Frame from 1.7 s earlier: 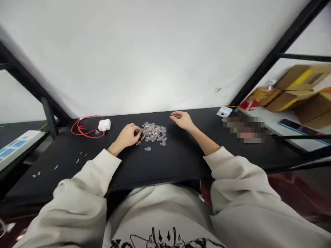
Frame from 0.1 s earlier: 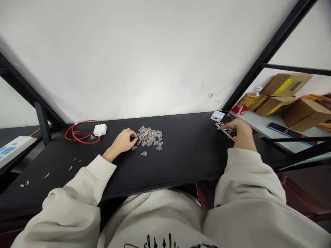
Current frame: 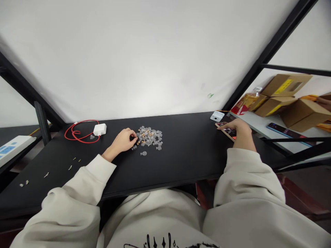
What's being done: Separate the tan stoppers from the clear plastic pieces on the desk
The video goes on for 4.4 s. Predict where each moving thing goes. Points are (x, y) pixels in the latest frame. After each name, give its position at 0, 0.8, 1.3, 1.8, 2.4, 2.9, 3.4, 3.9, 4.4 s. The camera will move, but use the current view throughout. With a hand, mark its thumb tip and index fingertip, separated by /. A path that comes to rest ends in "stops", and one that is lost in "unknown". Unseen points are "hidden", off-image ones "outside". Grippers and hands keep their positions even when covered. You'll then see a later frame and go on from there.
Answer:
left hand: (136, 138)/(136, 139) (137, 138)/(136, 139) (138, 138)/(138, 139) (137, 140)/(138, 139) (137, 139)/(139, 137) (140, 137)/(142, 137) (143, 134)/(141, 132) (141, 133)/(138, 138) (140, 132)/(133, 141)

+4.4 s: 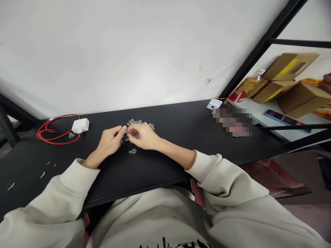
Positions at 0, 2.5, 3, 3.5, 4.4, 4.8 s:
small clear plastic piece: (127, 131) (148, 117) (147, 122) (145, 123) (139, 126) hidden
right hand: (129, 135)/(129, 135) (149, 120)/(149, 116) (146, 123)/(146, 122) (145, 125)/(145, 123) (141, 131)/(138, 127) (130, 136)/(129, 133)

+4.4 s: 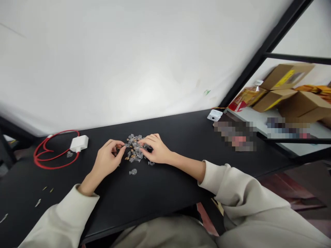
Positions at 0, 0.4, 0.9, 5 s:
left hand: (124, 147)/(124, 146) (115, 129)/(119, 131) (105, 114)/(111, 114) unknown
right hand: (142, 149)/(139, 145) (130, 158)/(129, 153) outside (164, 169)/(164, 161)

